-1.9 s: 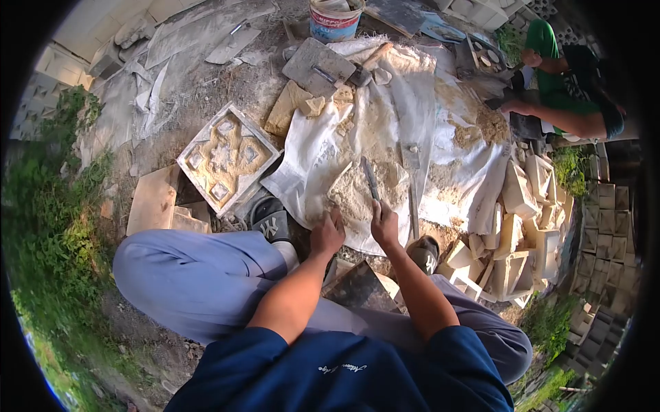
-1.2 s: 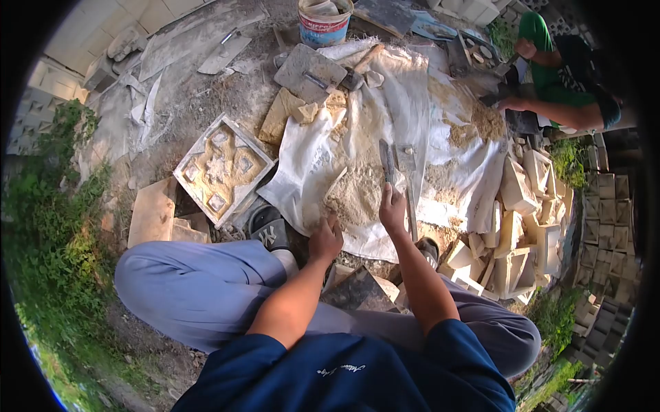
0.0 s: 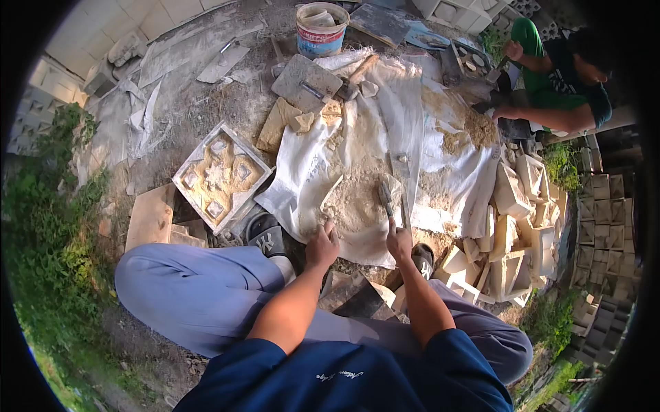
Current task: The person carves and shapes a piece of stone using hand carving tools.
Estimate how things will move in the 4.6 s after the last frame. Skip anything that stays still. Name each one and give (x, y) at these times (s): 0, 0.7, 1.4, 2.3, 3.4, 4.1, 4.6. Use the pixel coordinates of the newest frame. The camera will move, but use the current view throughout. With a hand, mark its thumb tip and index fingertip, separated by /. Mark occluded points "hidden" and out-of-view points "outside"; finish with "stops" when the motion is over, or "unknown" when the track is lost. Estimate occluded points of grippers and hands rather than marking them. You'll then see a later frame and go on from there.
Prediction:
green-handled flat-bladed carving tool: (388, 202) (381, 200) (380, 192) (379, 207) (365, 202) (361, 201) (371, 201)
right hand: (391, 218)/(394, 238) (381, 219)/(382, 234) (380, 216)/(379, 231) (382, 224)/(384, 239) (369, 223)/(371, 233) (367, 223)/(370, 236) (382, 211)/(388, 229)

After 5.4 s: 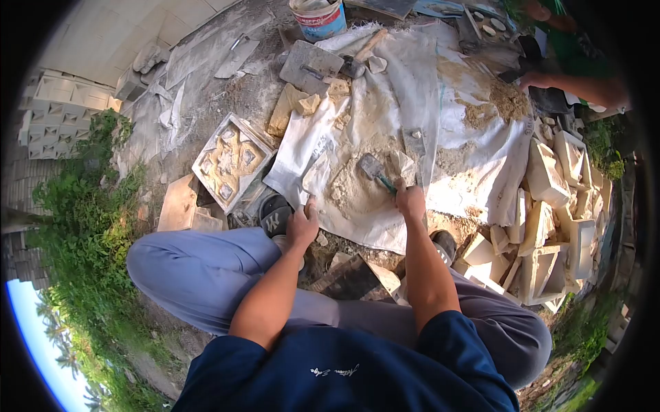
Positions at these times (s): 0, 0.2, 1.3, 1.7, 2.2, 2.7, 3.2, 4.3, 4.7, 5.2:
green-handled flat-bladed carving tool: (378, 175) (378, 174) (364, 207) (374, 193) (380, 165) (378, 183) (385, 143) (375, 165) (386, 172) (380, 159)
wooden-handled trowel: (312, 183) (311, 182) (315, 177) (297, 171) (293, 156) (298, 158) (293, 148) (323, 158) stops
white woven sack sheet: (353, 143) (353, 143) (355, 145) (349, 134) (357, 125) (356, 123) (348, 126) (355, 137) stops
left hand: (313, 205)/(307, 212) (310, 205)/(305, 211) (334, 209)/(326, 207) (326, 193)/(322, 194) (321, 185)/(318, 185) (312, 194)/(306, 190) (293, 185)/(276, 181) (325, 186)/(315, 187) stops
right hand: (401, 180)/(403, 199) (401, 177)/(405, 195) (364, 247)/(384, 219) (381, 223)/(391, 225) (383, 202)/(394, 206) (372, 213)/(389, 222) (394, 174)/(397, 195) (381, 177)/(384, 202) (387, 184)/(389, 212) (385, 175)/(386, 202)

